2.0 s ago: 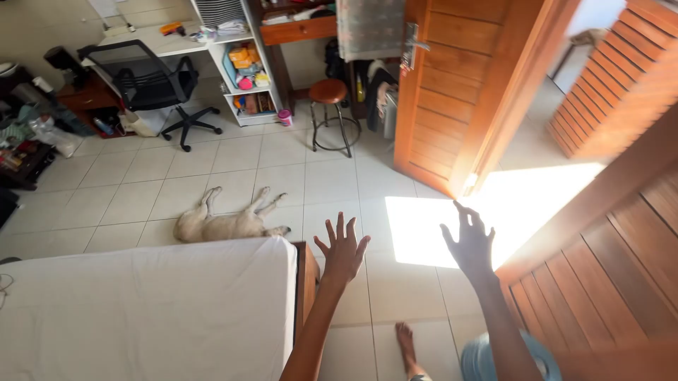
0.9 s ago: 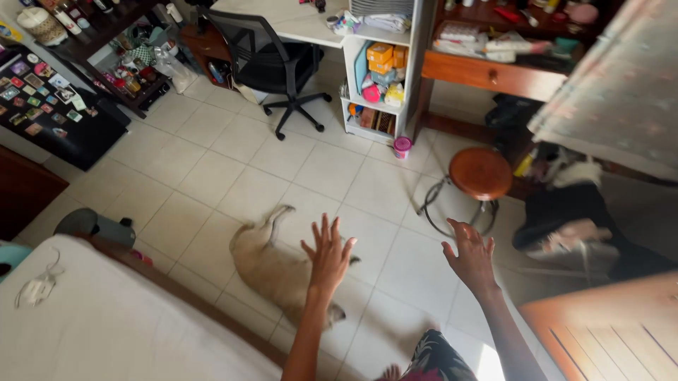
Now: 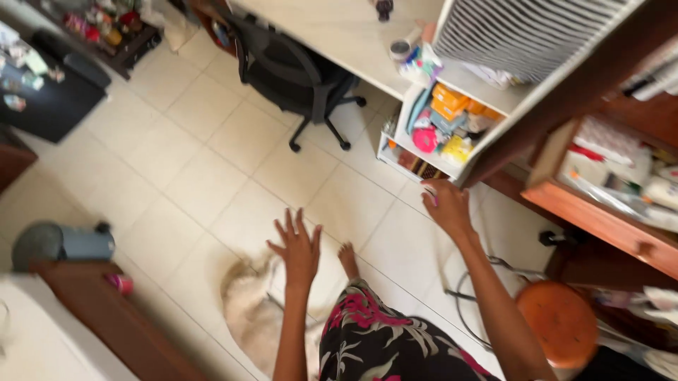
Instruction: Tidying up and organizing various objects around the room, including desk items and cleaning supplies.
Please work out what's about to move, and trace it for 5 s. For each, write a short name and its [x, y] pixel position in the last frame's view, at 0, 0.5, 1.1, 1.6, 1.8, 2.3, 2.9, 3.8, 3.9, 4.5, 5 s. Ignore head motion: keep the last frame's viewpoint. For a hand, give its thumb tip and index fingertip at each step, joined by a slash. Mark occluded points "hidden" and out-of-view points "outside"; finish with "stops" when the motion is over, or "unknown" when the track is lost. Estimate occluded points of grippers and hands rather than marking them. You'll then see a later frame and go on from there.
tissue pack: [421, 66] [421, 66] [414, 64] [343, 5] [334, 11] [333, 3] [351, 0] [399, 32] [408, 42] [468, 174] [546, 375]
white handheld fan: [403, 45] [403, 45] [403, 45] [407, 39] [430, 35] [420, 61] [362, 8] [394, 57] [400, 68] [431, 195] [491, 362]
small pink case with strap: [428, 33] [428, 33] [428, 33] [428, 33] [419, 26] [395, 8] outside [407, 34] [415, 45] [458, 189] outside
black hair claw clip: [383, 10] [383, 10] [383, 10] [383, 10] [383, 10] [383, 10] [383, 10] [389, 16] [388, 26] [462, 120] [592, 303]
smartwatch with pink band: hidden outside outside outside outside outside outside outside [382, 4] [487, 114] [625, 326]
left hand: [321, 227]/[300, 211] [350, 79]/[344, 61] [387, 32]/[379, 37] [337, 0]/[338, 6] [328, 3]/[330, 10] outside/[332, 1] outside/[350, 2] [390, 28]/[396, 14] [386, 37]/[391, 24] [463, 135]/[467, 128] [576, 316]/[581, 312]
right hand: [425, 196]/[424, 185] [436, 85]/[448, 91] [419, 77]/[420, 78] [396, 50]/[414, 48] [417, 47]/[434, 39] [417, 55]/[435, 56] outside [414, 42]/[415, 47] [420, 53]/[422, 58] [459, 200]/[460, 200] outside

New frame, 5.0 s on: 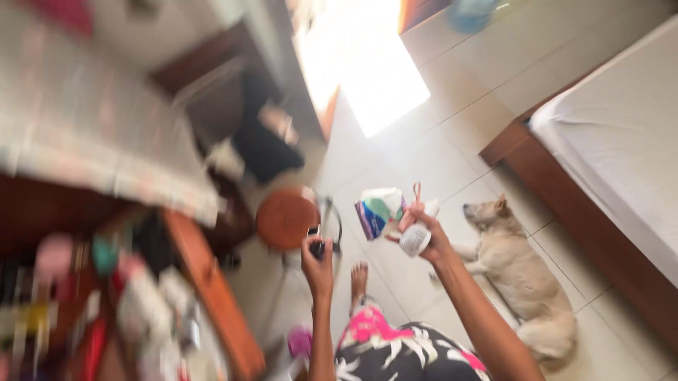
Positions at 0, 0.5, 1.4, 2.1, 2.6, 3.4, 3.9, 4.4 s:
tissue pack: [379, 212] [464, 81] outside outside outside outside outside outside
white handheld fan: [417, 235] [485, 109] outside outside outside outside outside outside
small pink case with strap: [410, 216] [492, 88] outside outside outside outside outside outside
black hair claw clip: [317, 249] [408, 81] outside outside outside outside outside outside
smartwatch with pink band: [314, 231] [421, 41] outside outside outside outside outside outside
left hand: [331, 242]/[322, 242] [424, 76]/[417, 75] outside outside outside outside outside outside
right hand: [414, 211]/[408, 209] [494, 93]/[489, 91] outside outside outside outside outside outside

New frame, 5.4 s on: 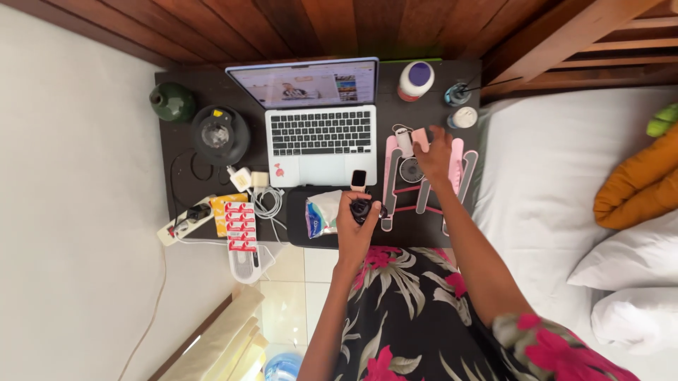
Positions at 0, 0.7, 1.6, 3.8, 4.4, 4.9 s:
black hair claw clip: [360, 208] [507, 178] [609, 31] hidden hidden hidden
smartwatch with pink band: [358, 179] [522, 140] [534, 128] [239, 212] hidden hidden
left hand: [379, 205]/[369, 202] [528, 183]/[518, 169] [510, 148]/[522, 158] outside outside outside
right hand: [414, 145]/[432, 129] [515, 204]/[518, 161] [635, 16]/[609, 32] [252, 208]/[244, 203] [159, 337]/[136, 340] outside

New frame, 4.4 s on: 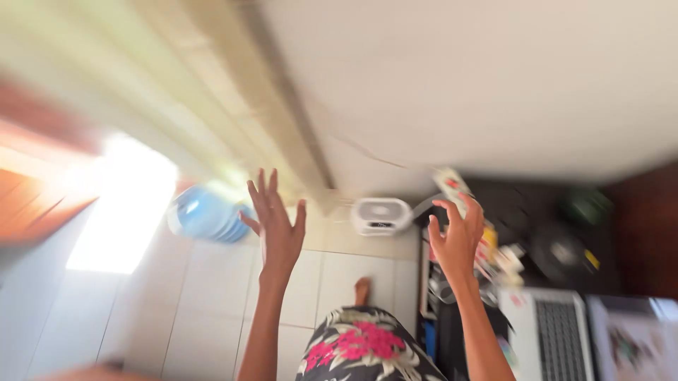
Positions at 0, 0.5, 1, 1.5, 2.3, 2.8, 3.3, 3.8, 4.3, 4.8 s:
left hand: [301, 202]/[273, 174] [112, 279]/[69, 287] outside outside outside outside outside outside outside outside
right hand: [430, 220]/[436, 204] [189, 230]/[174, 208] [6, 263]/outside outside outside outside outside outside outside outside

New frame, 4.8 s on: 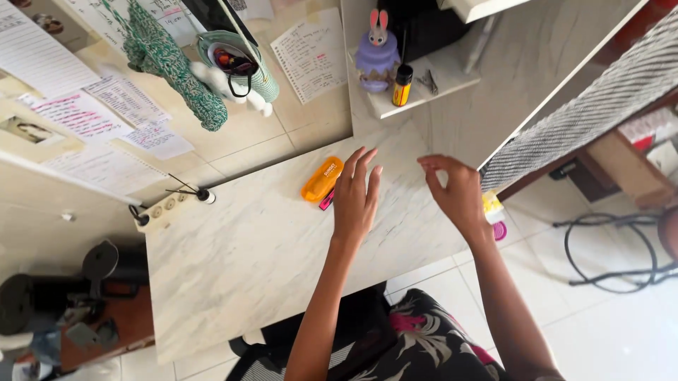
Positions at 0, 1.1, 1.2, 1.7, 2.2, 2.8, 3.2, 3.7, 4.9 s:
yellow bottle with black cap: [402, 87] [365, 127] [353, 136] [314, 173] [309, 220] [319, 191] [343, 182] [347, 182] [329, 210]
purple bunny container: [376, 58] [376, 58] [376, 58] [350, 97] [348, 218] [350, 226] stops
metal nail clipper: [428, 81] [428, 81] [428, 81] [428, 81] [428, 81] [428, 81] [423, 81] [375, 180] [358, 207]
left hand: [379, 169]/[372, 151] [369, 140]/[363, 127] [361, 144]/[353, 139] [324, 178]/[317, 176] [319, 221]/[313, 221] [328, 190]/[324, 190] [352, 181]/[348, 180] [359, 180]/[358, 173] [347, 201]/[348, 206]
right hand: [428, 167]/[423, 158] [359, 110]/[373, 99] [357, 84]/[393, 62] [334, 112]/[364, 78] [337, 233]/[359, 203] [410, 180]/[412, 173] [417, 84]/[428, 69] [377, 178]/[373, 175] [362, 209]/[363, 201]

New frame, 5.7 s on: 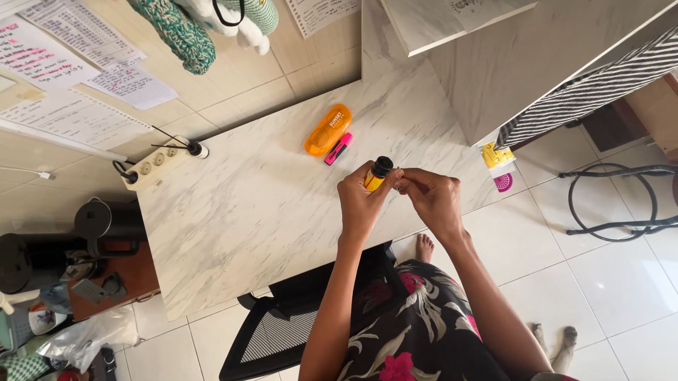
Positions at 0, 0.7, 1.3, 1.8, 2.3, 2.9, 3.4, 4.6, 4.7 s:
yellow bottle with black cap: [377, 174] [531, 171] outside outside outside outside outside hidden hidden
metal nail clipper: [399, 180] [541, 184] outside hidden hidden [676, 38] hidden hidden hidden
left hand: [400, 171]/[387, 182] [523, 173]/[514, 178] outside outside outside outside outside [499, 193]/[481, 180] [491, 168]/[475, 152]
right hand: [400, 180]/[398, 172] [555, 184]/[545, 180] outside outside outside outside outside [549, 115]/[548, 94] [554, 89]/[564, 52]

